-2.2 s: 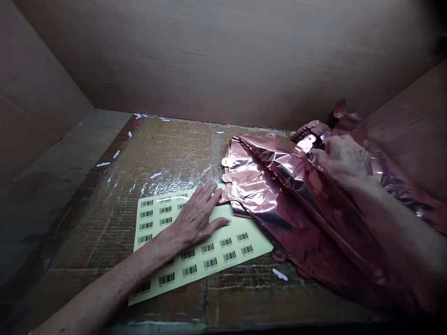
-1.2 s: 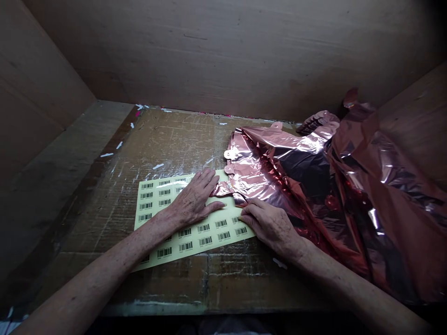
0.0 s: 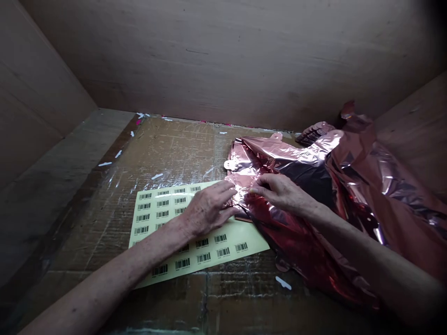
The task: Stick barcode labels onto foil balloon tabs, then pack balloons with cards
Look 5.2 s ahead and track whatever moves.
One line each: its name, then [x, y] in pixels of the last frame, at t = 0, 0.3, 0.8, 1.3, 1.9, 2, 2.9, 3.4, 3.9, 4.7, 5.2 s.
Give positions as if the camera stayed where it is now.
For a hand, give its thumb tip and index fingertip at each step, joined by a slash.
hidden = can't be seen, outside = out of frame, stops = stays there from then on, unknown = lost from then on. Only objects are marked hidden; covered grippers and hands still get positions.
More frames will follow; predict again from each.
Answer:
rose gold foil balloon: [304, 207] [304, 207] [301, 204] [309, 206] [346, 223] [351, 226] [395, 209] stops
left hand: [237, 208]/[236, 196] [233, 203]/[238, 203] [231, 201]/[236, 202] [237, 196]/[240, 194] [228, 207]/[229, 209] [223, 208]/[226, 202] [218, 216]/[223, 199] [218, 217]/[222, 199] [236, 208]/[237, 200] [224, 203]/[236, 203] [231, 204]/[236, 201]
right hand: [251, 187]/[257, 195] [245, 186]/[251, 193] [241, 202]/[240, 200] [248, 194]/[248, 202] [316, 150]/[322, 160] [314, 153]/[315, 151] [247, 240]/[248, 245] [248, 237]/[251, 245] [248, 187]/[256, 194] [246, 186]/[250, 192] [241, 204]/[236, 201]

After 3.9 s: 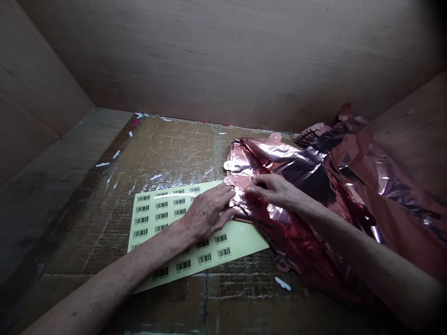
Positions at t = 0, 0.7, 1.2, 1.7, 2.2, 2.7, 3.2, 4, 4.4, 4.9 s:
rose gold foil balloon: [304, 207] [304, 207] [306, 207] [312, 211] [313, 211] [343, 227] [385, 208] stops
left hand: [236, 209]/[237, 201] [224, 204]/[236, 204] [231, 205]/[236, 202] [233, 206]/[236, 200] [245, 192]/[249, 195] [220, 207]/[225, 202] [214, 215]/[218, 198] [227, 209]/[226, 199] [236, 205]/[236, 201] [225, 202]/[235, 203]
right hand: [248, 188]/[256, 195] [246, 187]/[250, 193] [241, 205]/[236, 202] [260, 184]/[264, 192] [248, 196]/[255, 203] [312, 149]/[317, 160] [235, 236]/[229, 234] [247, 191]/[258, 199] [245, 187]/[256, 193] [245, 196]/[245, 195]

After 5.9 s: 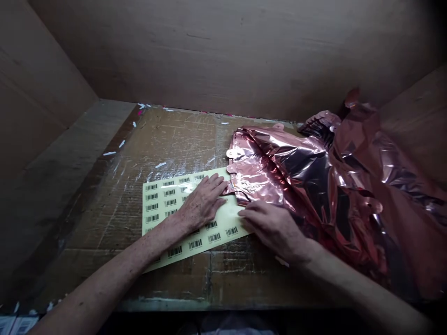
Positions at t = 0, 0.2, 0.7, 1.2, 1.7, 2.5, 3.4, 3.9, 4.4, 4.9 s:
yellow barcode label sheet: [196, 218] [196, 218] [196, 218] [196, 218] [196, 218] [196, 218] [201, 216] [239, 267] [235, 263] [235, 263]
rose gold foil balloon: [300, 188] [300, 188] [300, 188] [300, 188] [300, 188] [308, 194] [389, 195] stops
left hand: [225, 199]/[231, 185] [226, 199]/[231, 185] [226, 199]/[230, 185] [230, 196]/[234, 184] [237, 188]/[242, 184] [242, 184]/[242, 181] [233, 201]/[219, 170] [249, 257]/[244, 224] [226, 232]/[229, 219] [225, 229]/[230, 217]
right hand: [254, 211]/[248, 209] [243, 229]/[235, 226] [238, 226]/[238, 228] [251, 183]/[259, 191] [246, 173]/[255, 181] [249, 178]/[254, 188] [273, 164]/[265, 157] [250, 193]/[244, 186] [242, 216]/[234, 211] [241, 213]/[235, 209]

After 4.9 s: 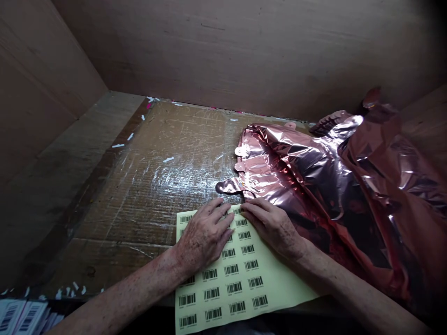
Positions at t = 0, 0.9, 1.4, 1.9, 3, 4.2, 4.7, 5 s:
rose gold foil balloon: [311, 191] [311, 191] [311, 191] [311, 191] [311, 191] [335, 204] [390, 191] [390, 191]
left hand: [231, 228]/[236, 215] [230, 228]/[236, 215] [231, 229]/[236, 216] [231, 228]/[237, 216] [240, 188]/[248, 184] [233, 184]/[243, 186] [214, 199]/[228, 187] [213, 199]/[228, 188]
right hand: [247, 212]/[241, 208] [248, 212]/[239, 210] [245, 208]/[241, 208] [242, 206]/[242, 211] [255, 172]/[261, 179] [311, 150]/[315, 161] [234, 214]/[227, 213] [235, 214]/[226, 209]

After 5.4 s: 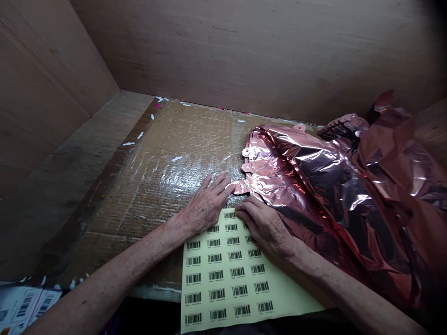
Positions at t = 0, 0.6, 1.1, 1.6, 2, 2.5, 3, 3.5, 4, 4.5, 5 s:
yellow barcode label sheet: [244, 270] [244, 270] [244, 270] [244, 270] [244, 270] [244, 270] [244, 270] [244, 270] [244, 270] [244, 270] [238, 251]
rose gold foil balloon: [318, 195] [318, 195] [318, 195] [318, 195] [318, 195] [318, 195] [318, 195] [325, 197] [336, 202] [366, 221] [421, 204]
left hand: [221, 199]/[236, 190] [222, 200]/[235, 190] [220, 200]/[234, 190] [221, 200]/[235, 189] [221, 199]/[235, 189] [252, 190]/[251, 192] [242, 191]/[258, 184] [243, 188]/[253, 187] [249, 181]/[259, 181] [240, 192]/[249, 189] [233, 206]/[229, 179]
right hand: [238, 211]/[234, 213] [238, 215]/[230, 213] [234, 212]/[236, 214] [233, 212]/[233, 214] [245, 208]/[247, 216] [261, 174]/[267, 180] [262, 174]/[266, 179] [261, 190]/[258, 186] [272, 178]/[271, 186] [343, 146]/[344, 156] [263, 214]/[256, 212]

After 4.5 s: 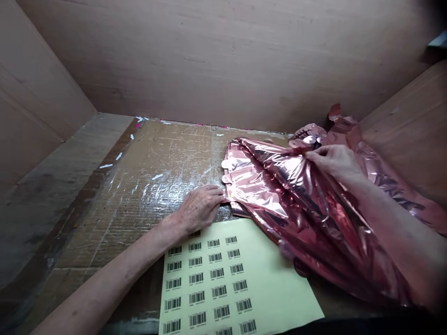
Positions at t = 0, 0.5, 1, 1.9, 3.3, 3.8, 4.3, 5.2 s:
yellow barcode label sheet: [235, 278] [225, 265] [222, 259] stops
rose gold foil balloon: [335, 219] [372, 199] [372, 199] [372, 199] [372, 199] [372, 199] [372, 199] hidden
rose gold foil balloon: hidden [295, 201] [295, 201] [295, 201] [295, 201] [297, 201] [300, 202] [334, 216]
left hand: [221, 205]/[230, 200] [216, 219]/[210, 193] [213, 213]/[206, 189] [213, 213]/[204, 192] [224, 203]/[237, 196] [226, 195]/[234, 196] [232, 194]/[234, 191] [211, 194]/[223, 196]
right hand: [306, 154]/[309, 162] [243, 224]/[237, 223] [238, 221]/[232, 216] [227, 215]/[228, 218] [243, 186]/[249, 190] [240, 194]/[242, 198] [248, 184]/[252, 192] [307, 150]/[310, 159]

